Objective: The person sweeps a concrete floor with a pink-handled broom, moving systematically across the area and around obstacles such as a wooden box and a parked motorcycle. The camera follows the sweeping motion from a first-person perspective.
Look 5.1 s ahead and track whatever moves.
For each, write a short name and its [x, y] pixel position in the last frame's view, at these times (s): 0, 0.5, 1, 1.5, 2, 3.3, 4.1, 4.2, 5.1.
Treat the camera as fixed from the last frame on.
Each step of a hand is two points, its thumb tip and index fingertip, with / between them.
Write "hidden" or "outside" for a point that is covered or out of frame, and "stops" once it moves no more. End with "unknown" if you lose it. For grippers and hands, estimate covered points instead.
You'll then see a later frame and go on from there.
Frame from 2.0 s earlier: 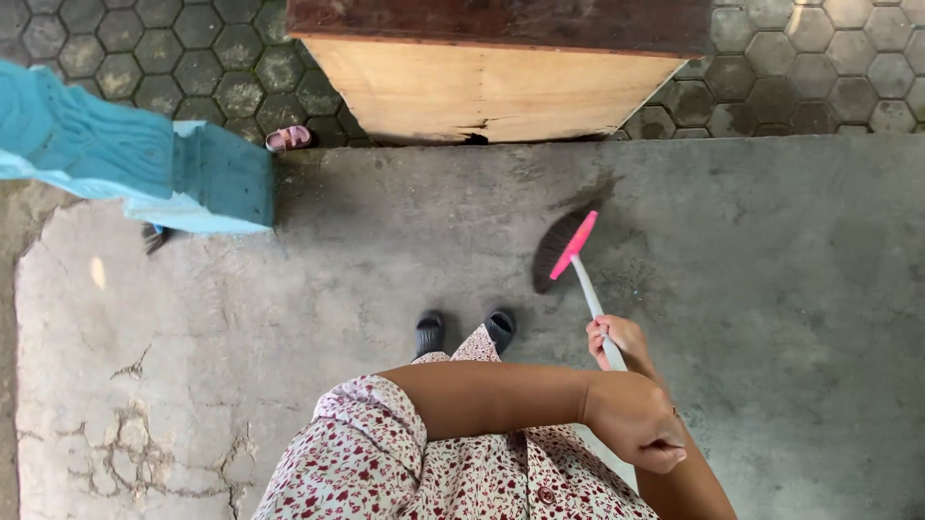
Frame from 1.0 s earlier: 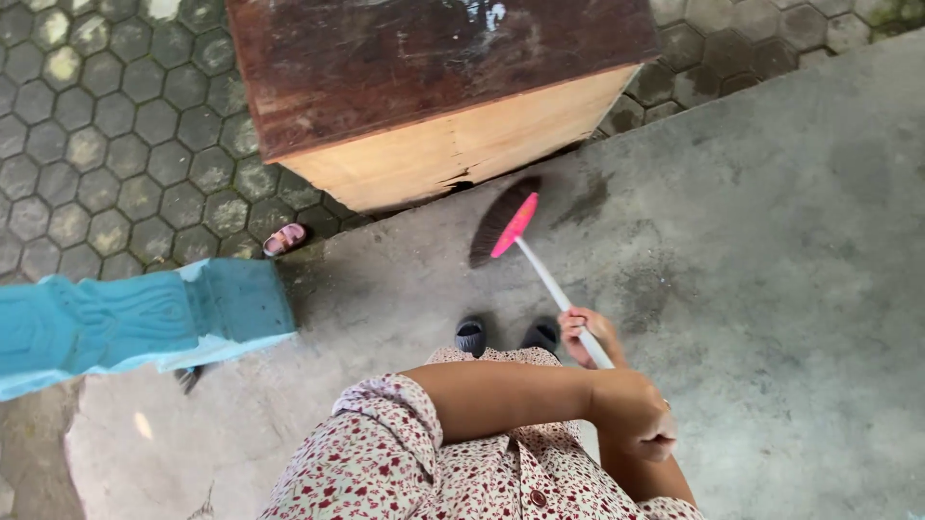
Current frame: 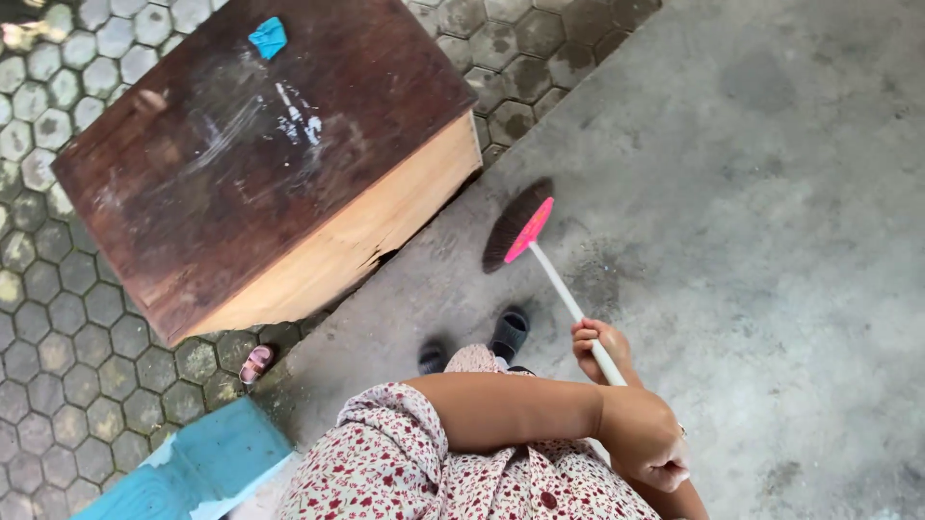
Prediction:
broom with pink head and white handle: [535, 247] [542, 168] [551, 178] [636, 208] [600, 329] [565, 302] [576, 234] [578, 258] [591, 199]
left hand: [673, 470]/[654, 466] [602, 423]/[586, 415] [541, 365]/[531, 357] [548, 396]/[528, 361] [453, 288]/[451, 260] [423, 264]/[425, 231] [412, 238]/[413, 205] [412, 237]/[414, 207] [442, 219]/[436, 184]
right hand: [582, 322]/[580, 324] [561, 267]/[561, 271] [549, 263]/[548, 264] [598, 284]/[590, 285] [527, 320]/[526, 323] [500, 293]/[500, 296] [509, 255]/[509, 257] [504, 267]/[507, 269] [519, 230]/[519, 228]

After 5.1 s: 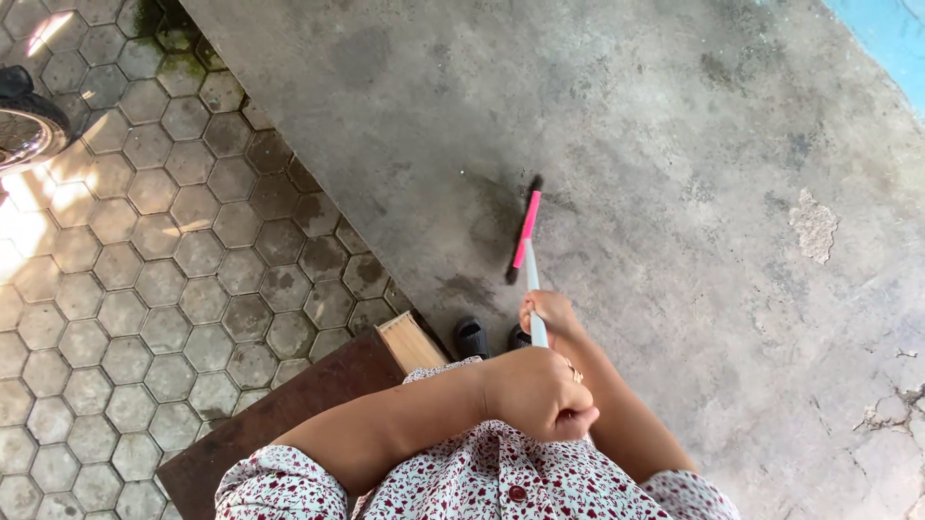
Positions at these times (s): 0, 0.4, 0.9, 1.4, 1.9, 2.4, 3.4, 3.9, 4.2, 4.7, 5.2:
broom with pink head and white handle: [529, 246] [543, 264] [472, 243] [615, 191] [597, 229] [580, 174] [493, 137] [468, 194] [417, 175] [455, 205] [388, 198]
left hand: [591, 411]/[548, 412] [550, 391]/[517, 394] [545, 383]/[514, 387] [655, 404]/[623, 395] [624, 340]/[592, 342] [625, 341]/[592, 341] [559, 312]/[525, 315] [508, 307]/[481, 316] [516, 312]/[488, 322] [498, 316]/[478, 330] [524, 318]/[494, 339]
right hand: [527, 303]/[528, 304] [515, 315]/[525, 313] [480, 293]/[487, 291] [599, 280]/[598, 280] [562, 308]/[564, 308] [566, 260]/[566, 261] [505, 231]/[504, 233] [474, 263]/[474, 265] [458, 247]/[458, 250] [479, 263]/[479, 263] [448, 255]/[446, 255]

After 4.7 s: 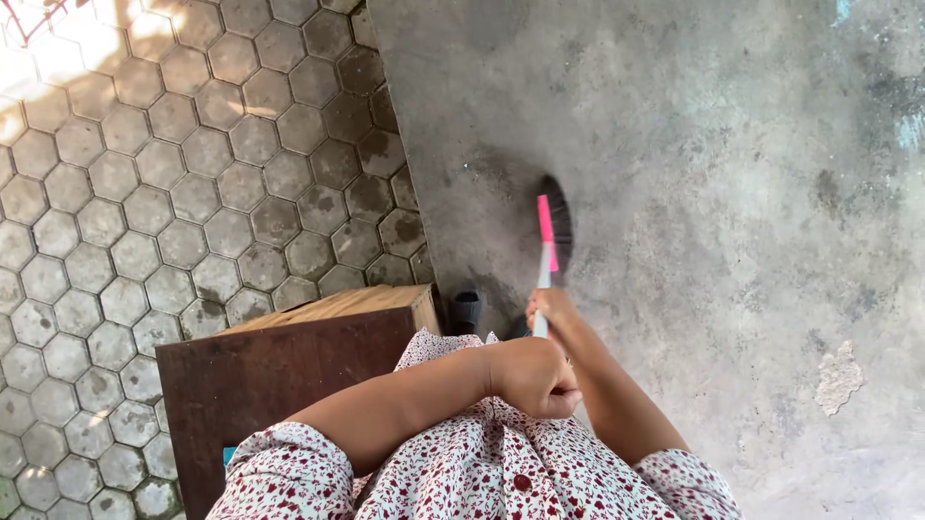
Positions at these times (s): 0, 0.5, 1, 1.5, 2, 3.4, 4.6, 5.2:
broom with pink head and white handle: [548, 247] [496, 221] [530, 239] [456, 224] [566, 163] [498, 169] [429, 191] [451, 162]
left hand: [565, 400]/[538, 403] [599, 426]/[557, 426] [550, 394]/[529, 392] [530, 392]/[503, 391] [579, 365]/[549, 362] [540, 321]/[513, 325] [518, 329]/[492, 335] [542, 350]/[522, 358]
right hand: [533, 297]/[533, 297] [517, 288]/[515, 288] [520, 291]/[516, 295] [475, 275]/[476, 278] [558, 249]/[557, 250] [487, 247]/[489, 251] [448, 254]/[446, 259] [478, 244]/[475, 244]

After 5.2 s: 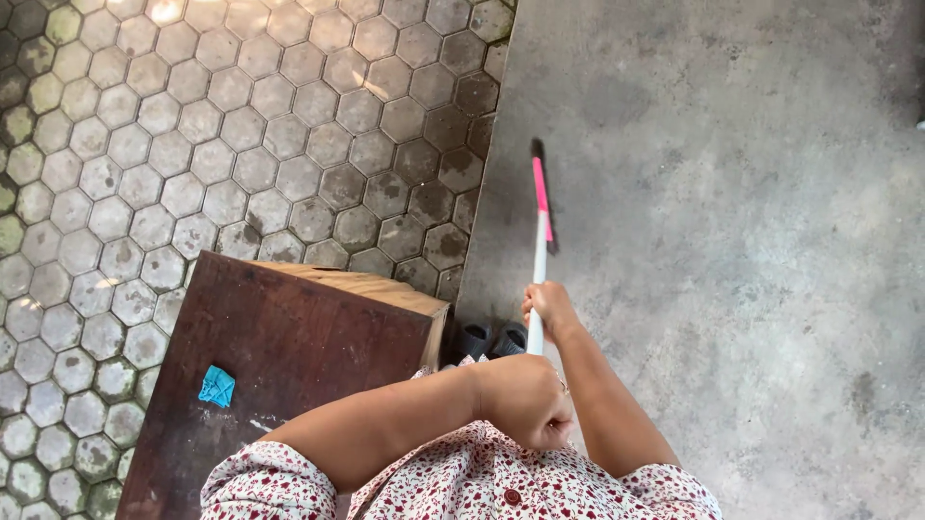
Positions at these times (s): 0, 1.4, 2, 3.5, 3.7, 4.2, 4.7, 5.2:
broom with pink head and white handle: [542, 217] [638, 217] [527, 200] [560, 137] [522, 132] [575, 91] [537, 141] [536, 73]
left hand: [557, 425]/[535, 423] [595, 368]/[567, 360] [497, 305]/[469, 303] [561, 243]/[537, 248] [556, 242]/[530, 249] [599, 236]/[574, 241] [586, 231]/[559, 239] [619, 218]/[586, 226]
right hand: [526, 296]/[524, 295] [594, 276]/[592, 278] [498, 259]/[496, 260] [536, 213]/[535, 214] [512, 210]/[510, 210] [557, 185]/[554, 185] [520, 210]/[523, 210] [543, 166]/[538, 168]

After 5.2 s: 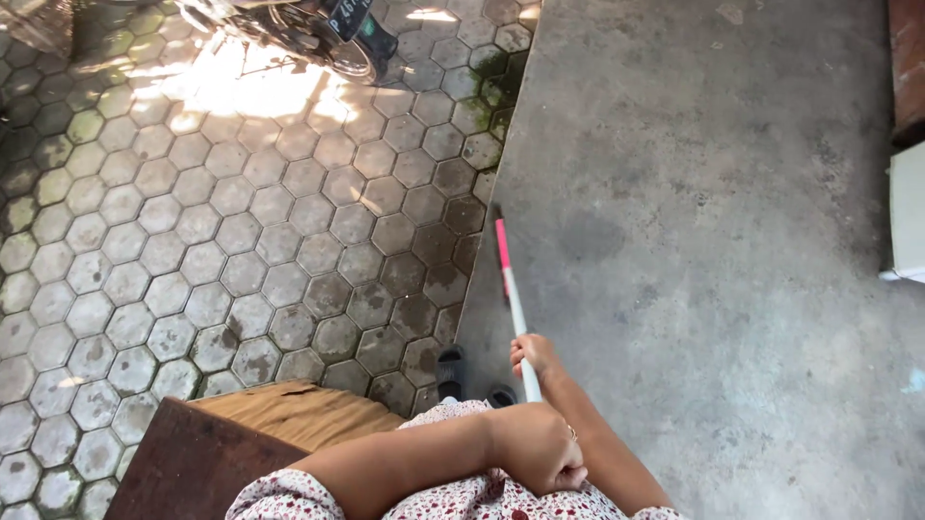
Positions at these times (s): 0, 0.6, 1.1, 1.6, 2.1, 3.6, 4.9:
broom with pink head and white handle: [507, 273] [501, 275] [466, 231] [575, 234] [498, 220] [501, 184] [494, 125]
left hand: [579, 469]/[547, 468] [520, 397]/[499, 398] [534, 387]/[506, 391] [554, 341]/[535, 338] [563, 309]/[532, 309] [583, 281]/[561, 289] [552, 195]/[525, 199]
right hand: [517, 341]/[511, 343] [491, 329]/[493, 331] [486, 296]/[483, 297] [548, 291]/[546, 291] [497, 277]/[498, 277] [504, 257]/[503, 256] [499, 195]/[497, 195]

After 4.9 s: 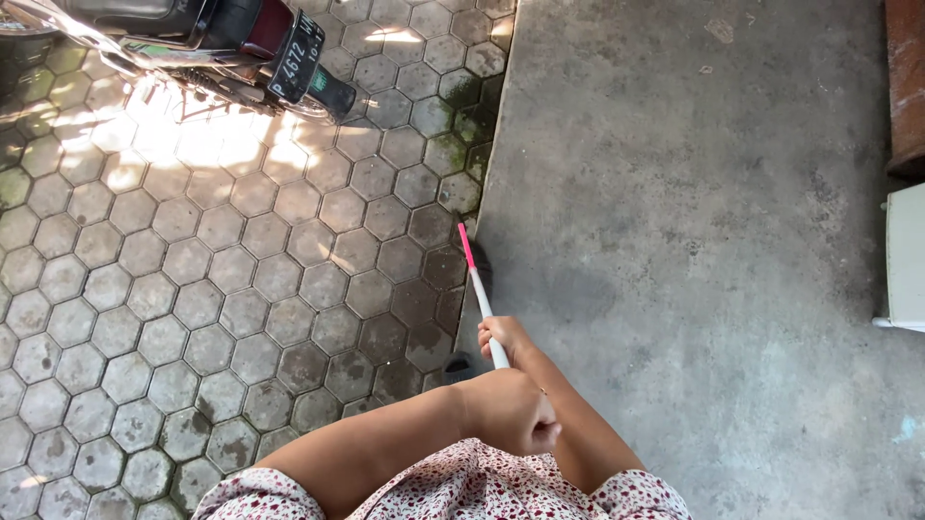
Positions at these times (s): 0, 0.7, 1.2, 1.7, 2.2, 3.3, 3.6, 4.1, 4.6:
broom with pink head and white handle: [474, 273] [571, 248] [491, 228] [605, 193] [497, 229] [486, 178] [507, 137] [551, 138] [538, 68]
left hand: [551, 429]/[517, 430] [592, 373]/[567, 374] [622, 353]/[589, 364] [640, 334]/[614, 338] [640, 325]/[609, 333] [583, 245]/[554, 255] [601, 234]/[567, 246] [581, 205]/[557, 203] [669, 157]/[650, 156]
right hand: [484, 325]/[482, 326] [545, 303]/[543, 305] [513, 286]/[512, 287] [580, 263]/[577, 265] [516, 283]/[519, 284] [499, 237]/[503, 237] [524, 207]/[526, 208] [534, 209]/[535, 209] [546, 156]/[549, 157]

